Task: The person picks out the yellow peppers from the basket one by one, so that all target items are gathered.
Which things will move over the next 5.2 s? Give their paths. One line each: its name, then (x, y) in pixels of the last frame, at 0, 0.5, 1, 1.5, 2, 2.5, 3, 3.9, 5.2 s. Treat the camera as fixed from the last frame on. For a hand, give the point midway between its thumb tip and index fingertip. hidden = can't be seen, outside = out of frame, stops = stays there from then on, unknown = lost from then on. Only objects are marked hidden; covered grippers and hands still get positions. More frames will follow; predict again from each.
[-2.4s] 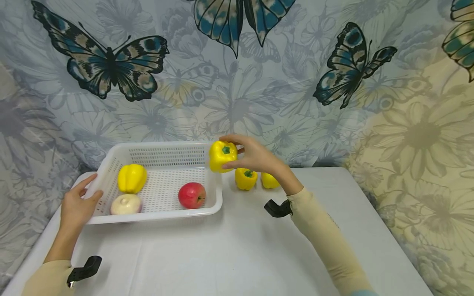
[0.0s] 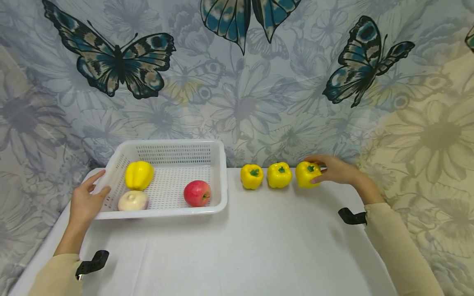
right hand: (314, 171) (309, 172) (311, 171) (311, 171) (311, 169) (310, 152) (297, 150) (270, 144) (222, 144)

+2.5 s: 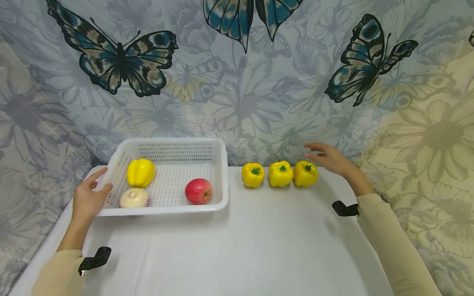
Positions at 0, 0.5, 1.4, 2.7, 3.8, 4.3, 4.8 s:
right hand: (311, 151) (298, 149) (271, 143) (224, 142) (196, 140) (177, 153) (166, 162)

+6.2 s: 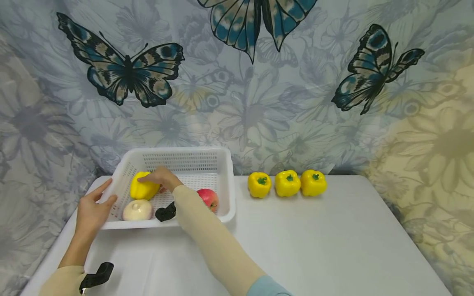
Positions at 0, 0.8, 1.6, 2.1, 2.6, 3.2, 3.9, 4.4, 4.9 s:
yellow bell pepper: (144, 187) (150, 177) (142, 176) (154, 179) (176, 175) (201, 166) (220, 165) (240, 167) (259, 166)
right hand: (151, 179) (154, 174) (145, 175) (158, 180) (178, 176) (203, 166) (222, 164) (245, 165) (264, 163)

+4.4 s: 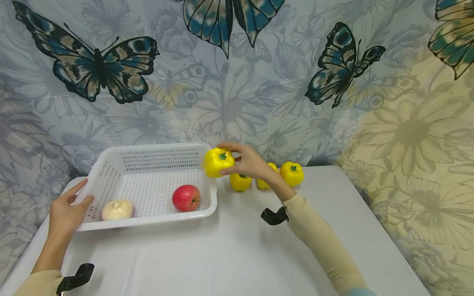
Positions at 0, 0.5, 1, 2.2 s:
yellow bell pepper: (219, 162) (238, 160) (265, 158) (319, 164)
right hand: (224, 160) (243, 157) (272, 154) (325, 162)

